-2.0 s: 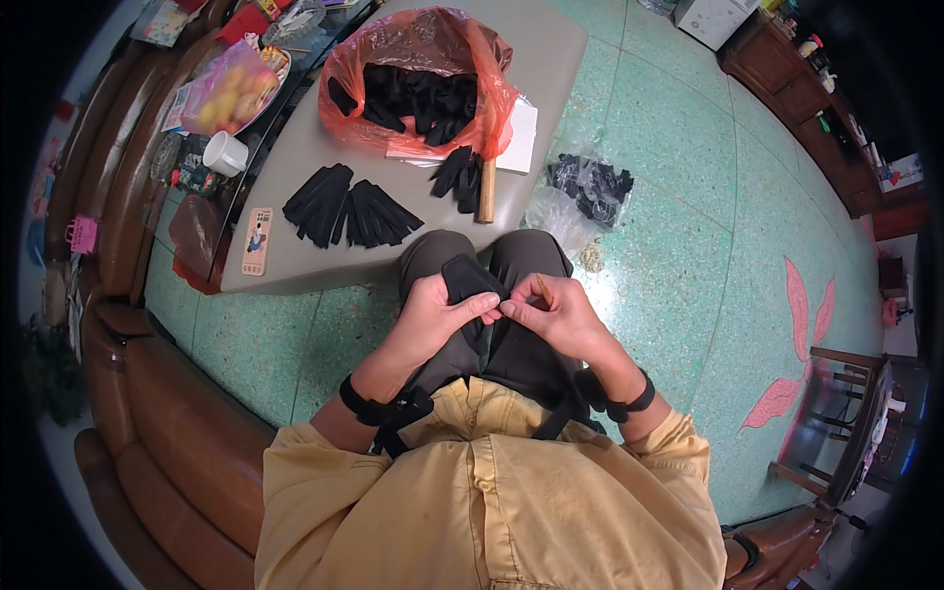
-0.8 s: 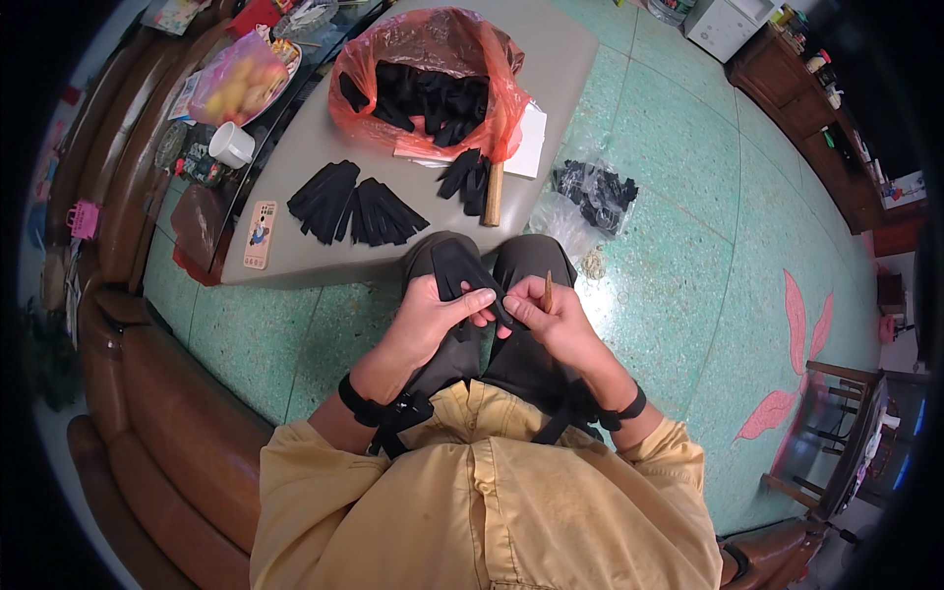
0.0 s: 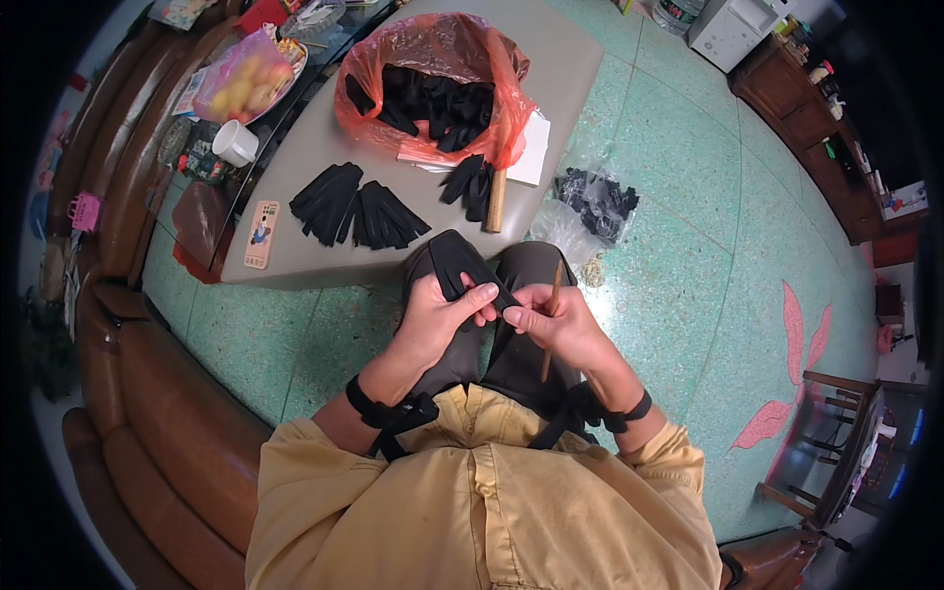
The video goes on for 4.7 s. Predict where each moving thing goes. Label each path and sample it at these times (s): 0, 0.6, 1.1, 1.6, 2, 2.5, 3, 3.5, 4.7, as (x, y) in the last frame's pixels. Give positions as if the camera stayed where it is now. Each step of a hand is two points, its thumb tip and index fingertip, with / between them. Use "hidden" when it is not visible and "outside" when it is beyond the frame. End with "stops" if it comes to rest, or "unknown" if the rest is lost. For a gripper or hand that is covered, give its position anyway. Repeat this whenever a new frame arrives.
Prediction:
thin wooden stick: (552, 316) (543, 313) (550, 299) (555, 284) (550, 292) (550, 312) (545, 304) (540, 315) (547, 310)
black fabric strip bundle: (466, 270) (465, 277) (482, 281) (501, 297) (505, 309) (509, 299) (507, 302) (509, 308) (506, 289)
left hand: (492, 290)/(490, 296) (468, 253)/(469, 270) (487, 287)/(488, 290) (489, 304)/(504, 306) (493, 334)/(506, 324) (496, 308)/(496, 295) (495, 299)/(490, 293) (492, 301)/(483, 301) (485, 291)/(471, 293)
right hand: (507, 314)/(512, 321) (503, 318)/(508, 334) (514, 316)/(518, 333) (514, 292)/(526, 296) (506, 304)/(513, 310) (518, 282)/(538, 304) (511, 286)/(524, 305) (520, 283)/(518, 301) (519, 278)/(521, 286)

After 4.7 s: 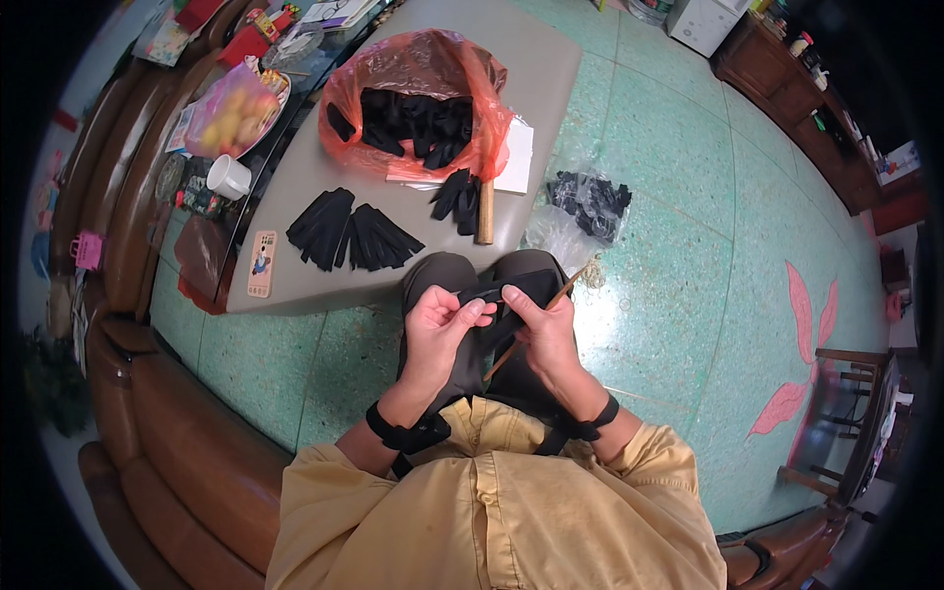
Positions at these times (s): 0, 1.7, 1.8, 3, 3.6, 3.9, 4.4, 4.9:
thin wooden stick: (540, 317) (514, 305) (517, 307) (518, 235) (489, 240) (504, 270) (486, 270) (488, 296)
black fabric strip bundle: (496, 301) (460, 296) (456, 295) (369, 237) stops
black fabric strip bundle: (466, 206) (466, 206) (466, 206) (459, 201) (456, 258) (455, 277) (454, 284) (462, 286)
left hand: (478, 304)/(464, 307) (466, 294)/(467, 303) (461, 287)/(461, 297) (361, 209)/(355, 207) (463, 275)/(465, 261) (448, 269)/(452, 257) (442, 268)/(450, 260) (455, 284)/(463, 276)
right hand: (509, 288)/(513, 296) (483, 319)/(480, 332) (485, 319)/(483, 336) (485, 228)/(478, 215) (473, 260)/(477, 260) (477, 281)/(480, 263) (486, 291)/(494, 274) (492, 302)/(505, 306)

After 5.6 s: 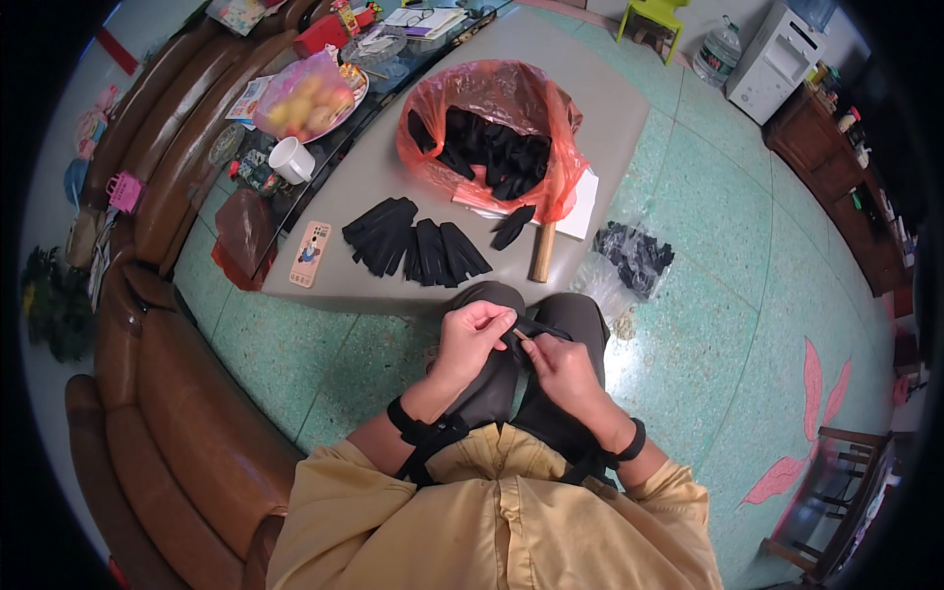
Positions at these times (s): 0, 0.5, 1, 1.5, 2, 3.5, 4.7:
thin wooden stick: (522, 338) (531, 328) (585, 367) (540, 337) (533, 330) (532, 309) (582, 349)
black fabric strip bundle: (524, 329) (530, 318) (537, 329) (538, 326) (539, 320) (519, 314) (539, 316)
left hand: (510, 316)/(514, 312) (507, 308)/(515, 306) (512, 317)/(520, 315) (523, 329)/(532, 308) (514, 311)/(518, 304) (499, 294)/(502, 297) (515, 300)/(521, 301)
right hand: (525, 347)/(537, 351) (539, 337)/(546, 341) (541, 350)/(549, 349) (548, 337)/(544, 346) (537, 339)/(539, 345) (534, 320)/(534, 329) (539, 330)/(553, 334)

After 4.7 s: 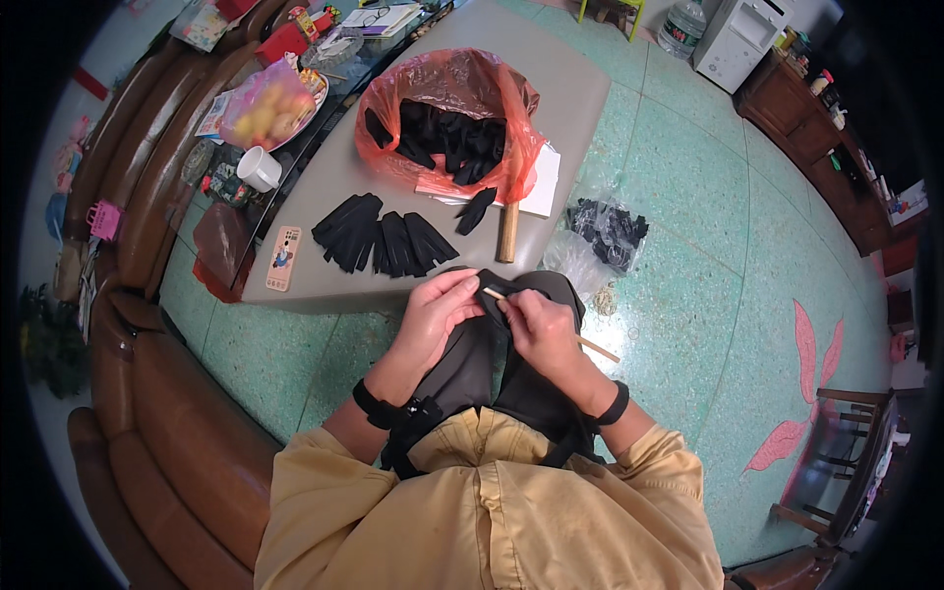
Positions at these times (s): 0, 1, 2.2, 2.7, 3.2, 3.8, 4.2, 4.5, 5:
thin wooden stick: (549, 323) (499, 279) (541, 285) (542, 277) (551, 330) (504, 307) (489, 299) (493, 304) (486, 292)
black fabric strip bundle: (496, 292) (496, 282) (510, 320) (514, 312) (509, 292) (498, 303) (503, 290) (485, 287) (477, 289)
left hand: (475, 279)/(482, 280) (479, 266)/(484, 259) (501, 296)/(499, 287) (503, 301)/(501, 286) (485, 281)/(491, 274) (480, 291)/(486, 286) (472, 275)/(473, 281) (458, 262)/(461, 270) (458, 261)/(459, 269)
right hand: (503, 307)/(517, 311) (497, 289)/(509, 295) (515, 295)/(519, 295) (519, 286)/(521, 285) (525, 310)/(532, 311) (511, 312)/(513, 317) (491, 302)/(494, 309) (502, 304)/(496, 324) (501, 302)/(503, 304)

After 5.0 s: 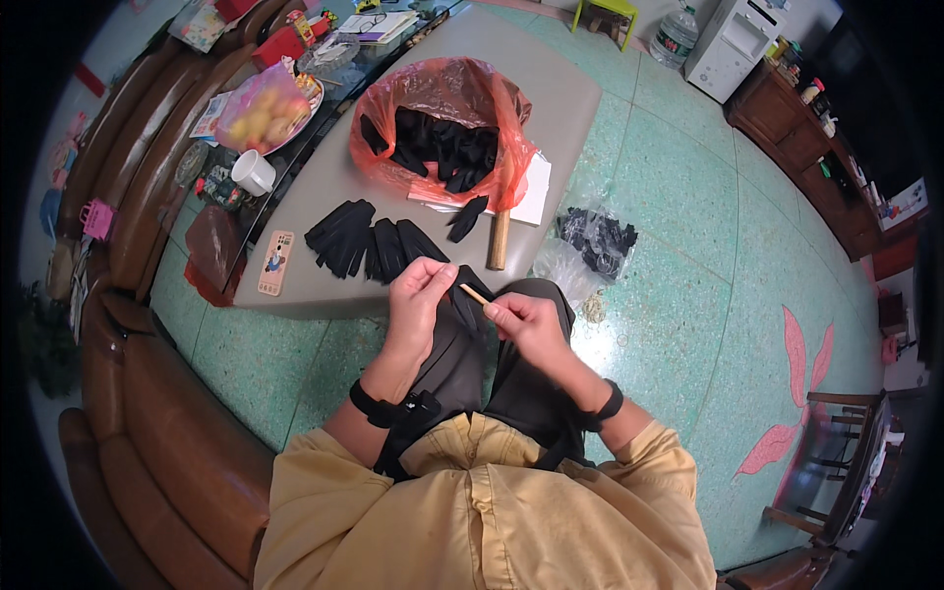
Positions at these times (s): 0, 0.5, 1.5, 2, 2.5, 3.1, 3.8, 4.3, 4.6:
thin wooden stick: (478, 298) (475, 291) (486, 284) (477, 291) (478, 294) (522, 272) (535, 304) (527, 312) (534, 288)
black fabric strip bundle: (469, 295) (473, 288) (478, 275) (475, 276) (472, 289) (490, 312) (497, 314) (489, 317) (491, 322)
left hand: (450, 267)/(452, 275) (455, 259)/(451, 269) (459, 259)/(466, 250) (448, 257)/(452, 257) (455, 258)/(457, 264) (474, 278)/(470, 279) (489, 308)/(488, 289) (477, 304)/(481, 287) (465, 316)/(479, 299)
right hand: (492, 308)/(494, 310) (484, 305)/(491, 304) (498, 302)/(502, 303) (487, 308)/(492, 311) (488, 311)/(498, 317) (495, 292)/(502, 283) (506, 294)/(507, 294) (498, 290)/(496, 298) (504, 300)/(504, 301)

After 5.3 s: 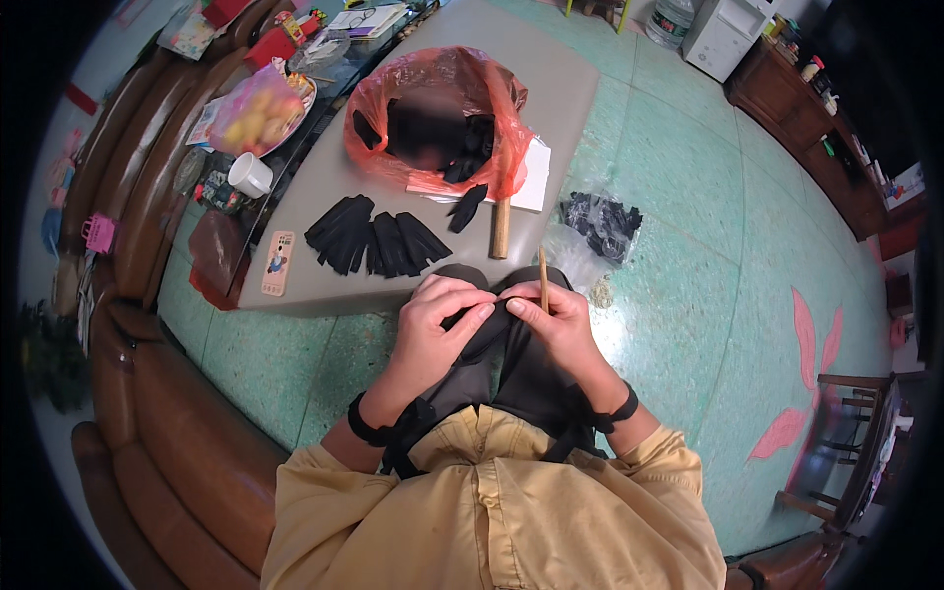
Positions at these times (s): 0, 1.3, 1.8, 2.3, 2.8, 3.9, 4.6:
thin wooden stick: (544, 286) (557, 287) (565, 294) (526, 334) (530, 346) (522, 277) (510, 310)
black fabric strip bundle: (493, 322) (501, 335) (498, 342) (482, 339) (486, 344) (497, 331) (495, 327)
left hand: (486, 310)/(489, 296) (492, 314)/(491, 300) (485, 320)/(484, 309) (479, 326)/(467, 309) (479, 326)/(476, 316) (483, 328)/(478, 324) (485, 301)/(488, 300)
right hand: (511, 304)/(508, 296) (513, 309)/(511, 297) (516, 316)/(514, 308) (512, 339)/(516, 326) (501, 342)/(502, 325) (505, 302)/(507, 300) (510, 316)/(507, 300)

